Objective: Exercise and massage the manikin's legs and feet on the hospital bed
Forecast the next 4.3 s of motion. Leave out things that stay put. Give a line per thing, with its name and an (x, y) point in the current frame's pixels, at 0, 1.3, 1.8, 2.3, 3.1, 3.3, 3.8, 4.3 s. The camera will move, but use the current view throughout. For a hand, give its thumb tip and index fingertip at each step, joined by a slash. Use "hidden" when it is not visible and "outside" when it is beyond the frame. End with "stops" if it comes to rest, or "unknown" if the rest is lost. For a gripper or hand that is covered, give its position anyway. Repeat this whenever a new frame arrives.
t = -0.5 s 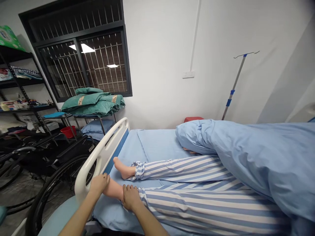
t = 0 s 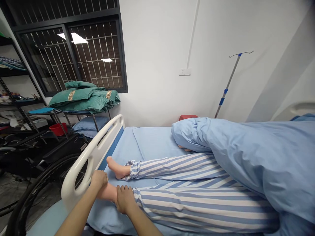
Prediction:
left hand: (107, 176)/(105, 178) (102, 176)/(100, 180) (105, 175)/(103, 177) (102, 174)/(101, 178) (102, 178)/(97, 181) (102, 181)/(96, 181) unknown
right hand: (116, 203)/(118, 187) (116, 204)/(118, 188) (115, 204)/(118, 187) (116, 203)/(118, 189) (116, 203)/(118, 189) (116, 203)/(118, 188) (117, 205)/(118, 191) outside

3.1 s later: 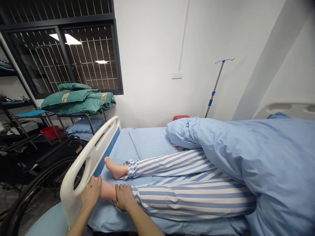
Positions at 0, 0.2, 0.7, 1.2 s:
right hand: (115, 200)/(117, 187) (115, 201)/(117, 186) (117, 202)/(117, 188) outside

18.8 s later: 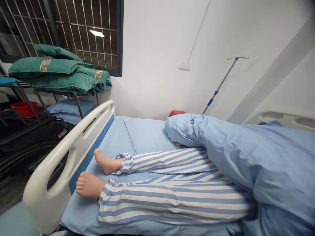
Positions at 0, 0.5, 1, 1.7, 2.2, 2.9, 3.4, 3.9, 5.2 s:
right hand: (70, 184)/(74, 184) (130, 210)/(126, 205) (138, 188)/(136, 188) (131, 174)/(130, 169) (122, 160)/(120, 161) (111, 172)/(110, 165) (112, 166)/(111, 161) (104, 171)/(107, 157) (130, 158)/(128, 159)

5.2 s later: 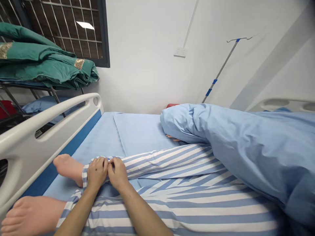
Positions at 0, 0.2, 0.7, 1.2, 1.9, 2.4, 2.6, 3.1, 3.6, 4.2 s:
manikin's right leg in striped pajamas: (143, 165) (141, 165) (138, 167) (139, 165) (141, 164) (150, 163) (147, 162) (152, 163) stops
left hand: (107, 160)/(108, 164) (106, 160)/(106, 164) (106, 160)/(107, 163) (108, 155)/(107, 162) (116, 154)/(116, 161) (126, 143)/(125, 149) (129, 147)/(130, 154) (133, 144)/(135, 152) (136, 141)/(139, 147) (144, 144)/(145, 151)
right hand: (112, 164)/(108, 165) (112, 164)/(109, 165) (108, 161)/(109, 163) (112, 153)/(114, 162) (118, 151)/(122, 157) (130, 144)/(132, 152) (132, 143)/(133, 151) (138, 143)/(138, 152) (143, 139)/(141, 148) (147, 141)/(146, 150)

